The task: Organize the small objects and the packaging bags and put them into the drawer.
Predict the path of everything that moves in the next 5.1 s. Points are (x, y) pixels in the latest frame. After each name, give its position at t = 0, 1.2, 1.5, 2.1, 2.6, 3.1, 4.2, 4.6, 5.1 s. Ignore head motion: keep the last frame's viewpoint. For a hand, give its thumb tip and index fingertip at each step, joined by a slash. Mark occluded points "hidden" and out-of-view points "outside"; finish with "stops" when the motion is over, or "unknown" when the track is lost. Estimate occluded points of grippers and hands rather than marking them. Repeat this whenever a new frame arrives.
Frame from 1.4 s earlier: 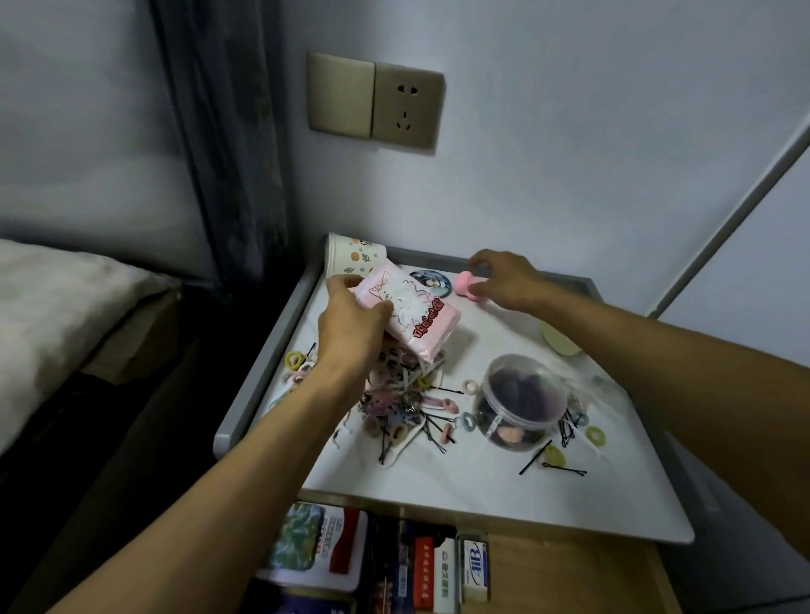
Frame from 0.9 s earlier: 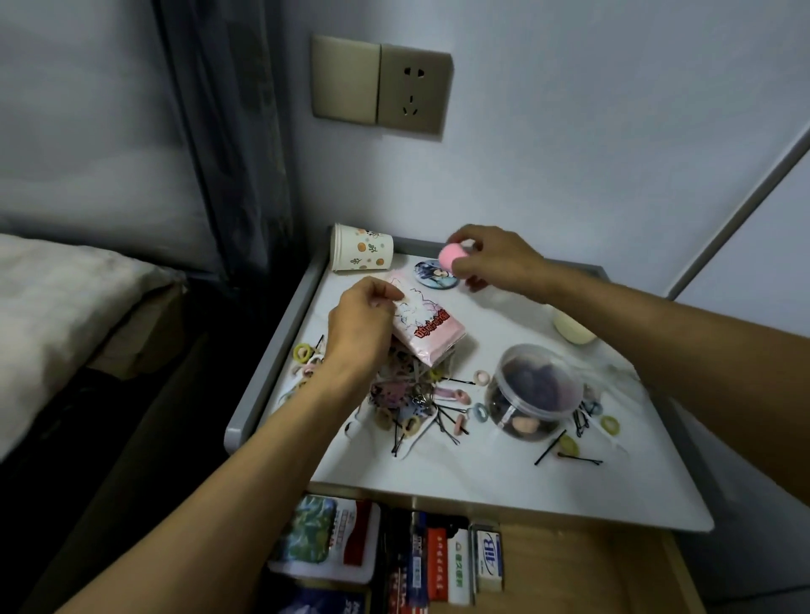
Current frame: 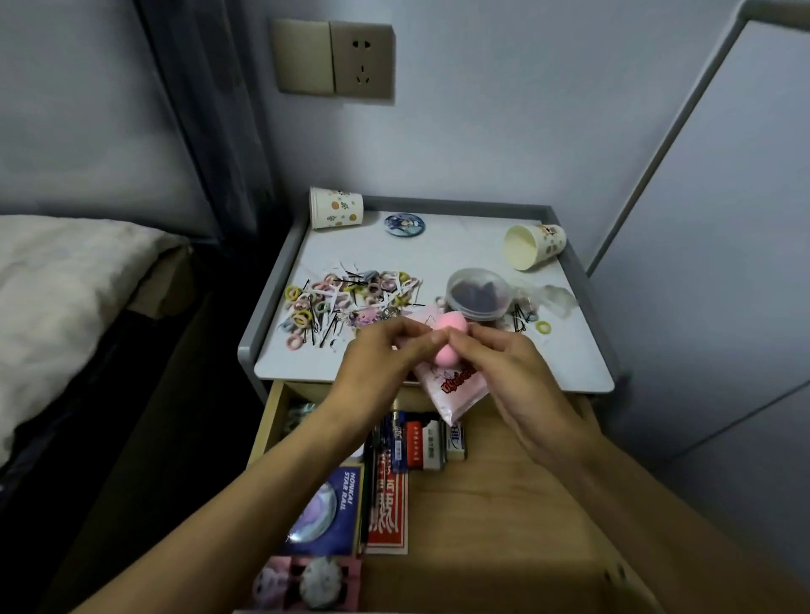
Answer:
pink tissue pack: (453, 384) (507, 323) (506, 320) (506, 329) (523, 500) (508, 455) (526, 445) (522, 444) (527, 460)
pink makeup sponge: (449, 337) (483, 309) (484, 306) (493, 309) (513, 467) (509, 464) (509, 467) (513, 455) (525, 451)
cartoon charm keychains: (373, 317) (382, 320) (382, 319) (408, 213) (446, 396) (427, 437) (424, 466) (425, 462) (420, 466)
left hand: (445, 331)/(443, 342) (371, 315)/(378, 303) (372, 297)/(372, 289) (389, 186)/(384, 185) (434, 327)/(431, 331) (430, 385)/(425, 387) (433, 409)/(431, 410) (431, 408)/(431, 409) (424, 405)/(423, 409)
right hand: (446, 336)/(433, 333) (474, 311)/(470, 301) (476, 302)/(471, 297) (486, 307)/(475, 305) (502, 449)/(494, 461) (494, 469)/(510, 435) (509, 474)/(517, 441) (511, 463)/(527, 433) (544, 472)/(538, 430)

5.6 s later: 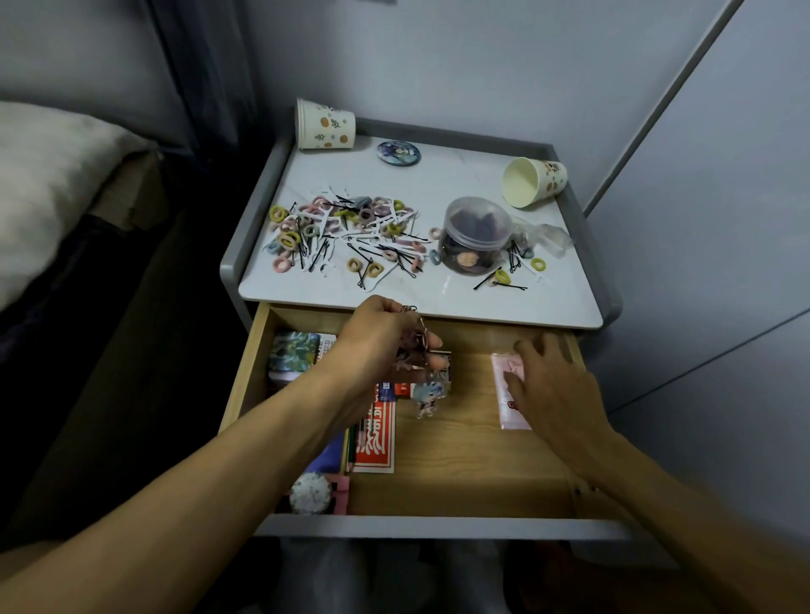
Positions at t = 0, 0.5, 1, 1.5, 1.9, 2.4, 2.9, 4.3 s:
pink tissue pack: (510, 390) (518, 392) (526, 394) stops
cartoon charm keychains: (423, 373) (435, 365) (436, 396) (427, 399) (421, 402) (408, 432) (407, 420) (405, 416)
left hand: (412, 318)/(412, 318) (401, 332)/(417, 337) (429, 382)/(452, 370) (424, 370)/(445, 366) (418, 373)/(419, 367) (407, 388)/(407, 377) (407, 384)/(403, 369) (391, 376)/(391, 364)
right hand: (505, 376)/(516, 356) (438, 350)/(423, 359) (426, 397)/(450, 369) (416, 405)/(418, 392) (411, 412)/(423, 396) (396, 445)/(408, 422) (400, 426)/(415, 417) (449, 396)/(450, 390)

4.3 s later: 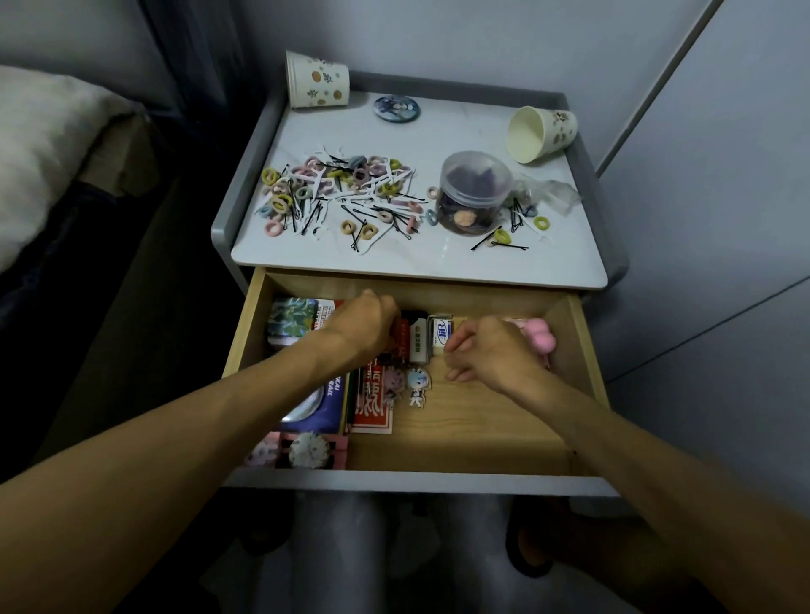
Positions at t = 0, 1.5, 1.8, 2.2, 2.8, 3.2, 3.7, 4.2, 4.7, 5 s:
small clear plastic bag: (530, 190) (557, 150) (559, 132) (460, 321) (412, 356) (422, 352) (441, 364) (441, 359) (446, 344) (454, 355)
small clear plastic bag: (561, 196) (600, 167) (582, 188) (507, 352) (486, 354) (480, 342) (457, 348) (461, 334) (456, 335) (459, 345)
left hand: (391, 340)/(391, 328) (543, 131)/(546, 130) (538, 123)/(538, 125) (440, 324)/(441, 302) (423, 339)/(418, 336) (434, 331)/(434, 332) (443, 316)/(452, 333) (447, 340)/(441, 334) (437, 347)/(436, 336) (441, 342)/(444, 345)
right hand: (448, 359)/(448, 352) (615, 167)/(609, 164) (613, 175)/(586, 182) (498, 345)/(498, 339) (477, 357)/(473, 341) (477, 333)/(477, 325) (464, 325)/(461, 329) (451, 339)/(461, 315) (457, 337)/(459, 323) (457, 330)/(456, 316)

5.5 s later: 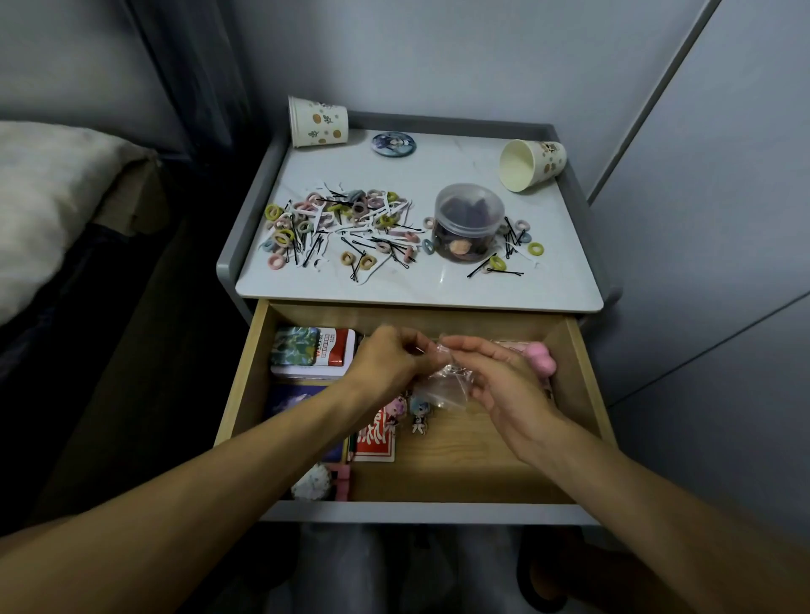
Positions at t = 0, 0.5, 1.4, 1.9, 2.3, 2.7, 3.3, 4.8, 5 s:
small clear plastic bag: (444, 380) (442, 377) (468, 366) stops
small clear plastic bag: (452, 372) (448, 367) (471, 358) stops
round clear plastic jar: (467, 223) (467, 223) (467, 223) (466, 220) (464, 199) (483, 167) (473, 173) (281, 409) (289, 420)
round blue anime badge: (392, 144) (392, 144) (392, 144) (392, 144) (392, 144) (402, 144) (404, 127) (226, 306) (236, 319)
left hand: (446, 359)/(442, 362) (428, 355)/(433, 359) (389, 328)/(414, 327) (382, 237)/(410, 226) (395, 144)/(386, 136) (412, 148)/(384, 132) (409, 133)/(405, 130) (225, 307)/(224, 290) (237, 320)/(235, 302)
right hand: (452, 356)/(444, 343) (440, 369)/(438, 346) (470, 359)/(475, 334) (452, 246)/(482, 191) (447, 207)/(478, 141) (464, 175)/(501, 122) (438, 215)/(484, 126) (282, 461)/(287, 363) (263, 421)/(297, 309)

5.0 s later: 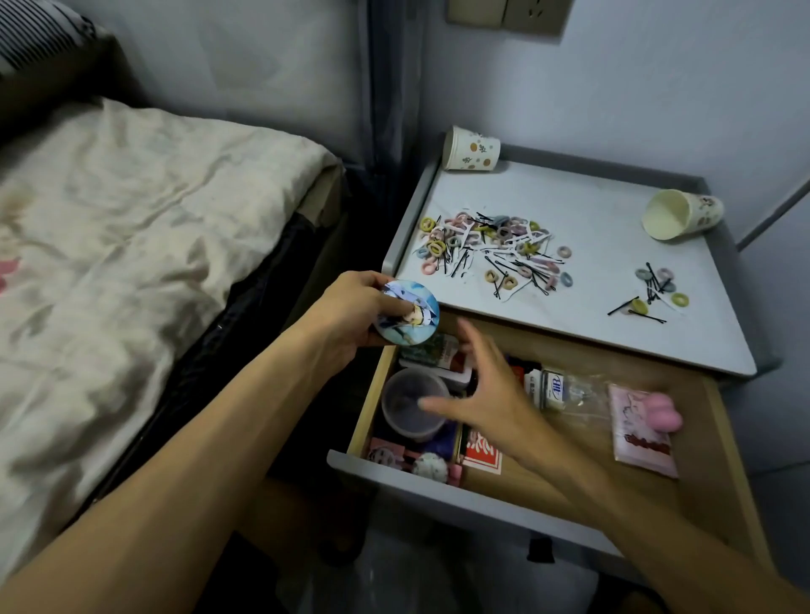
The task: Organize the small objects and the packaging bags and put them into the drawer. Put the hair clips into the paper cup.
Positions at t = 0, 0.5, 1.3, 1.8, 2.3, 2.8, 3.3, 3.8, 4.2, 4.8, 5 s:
round blue anime badge: (408, 313) (428, 330) (417, 400) (447, 401) stops
patterned paper cup: (681, 214) (681, 214) (681, 214) (667, 218) (673, 199) (595, 264) (570, 258) (576, 261) stops
black bobby pin: (647, 317) (647, 317) (647, 317) (647, 317) (647, 317) (647, 317) (646, 312) (614, 305) (614, 286) (670, 271) (661, 282)
black bobby pin: (623, 306) (623, 306) (623, 306) (623, 306) (623, 306) (623, 306) (623, 306) (613, 305) (614, 286) (668, 270) (659, 281)
left hand: (410, 314)/(405, 298) (420, 302)/(410, 294) (445, 269)/(433, 275) (608, 216)/(600, 223) (639, 234)/(616, 204) (657, 293)/(621, 206) (624, 273)/(576, 211) (626, 277)/(580, 212) (629, 277)/(582, 212) (624, 279)/(579, 217) (625, 280)/(579, 219)
right hand: (417, 405)/(453, 314) (407, 368)/(427, 298) (431, 381)/(442, 322) (670, 226)/(672, 199) (687, 207)/(701, 174) (693, 262)/(685, 261) (650, 314)/(657, 313) (624, 305)/(626, 307) (626, 293)/(620, 288) (682, 278)/(674, 273) (668, 293)/(660, 287)

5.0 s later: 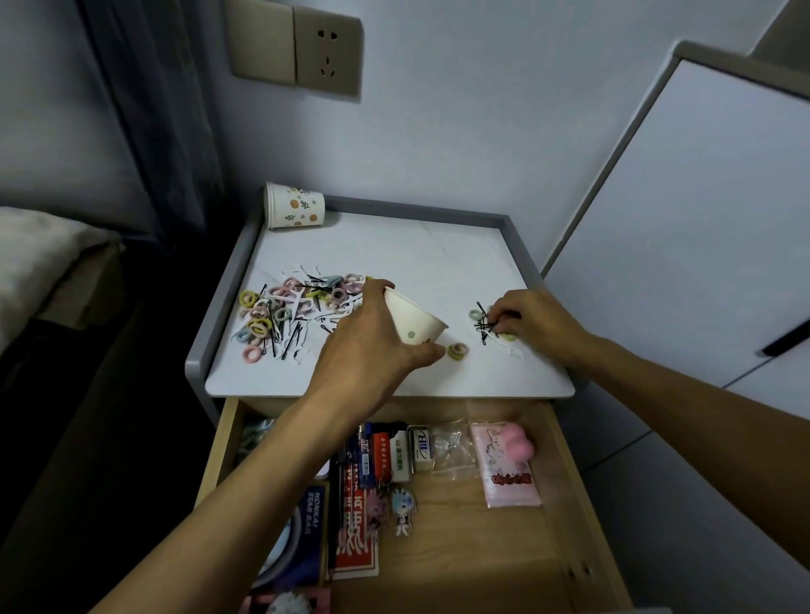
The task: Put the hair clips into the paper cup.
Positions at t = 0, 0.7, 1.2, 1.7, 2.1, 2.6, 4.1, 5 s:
patterned paper cup: (411, 320) (410, 327) (406, 322) (405, 319) (408, 319) (390, 312) (243, 283) (266, 288)
black bobby pin: (490, 320) (447, 295) hidden hidden hidden hidden hidden hidden
black bobby pin: (487, 320) (444, 296) hidden hidden hidden hidden hidden hidden
bunch of black bobby pins: (483, 327) (483, 327) (485, 324) (487, 321) (484, 322) (479, 303) hidden hidden
left hand: (445, 345)/(395, 284) (439, 359)/(395, 279) (440, 356)/(402, 273) (445, 348)/(398, 275) (453, 345)/(401, 275) (435, 333)/(383, 268) (317, 312)/(251, 228) (333, 314)/(265, 235)
right hand: (497, 330)/(490, 325) (454, 299)/(445, 297) (421, 317)/(417, 309) (486, 320)/(500, 323) (491, 316)/(500, 313) (491, 303)/(494, 315) (373, 333)/(378, 329) (442, 319)/(443, 321)

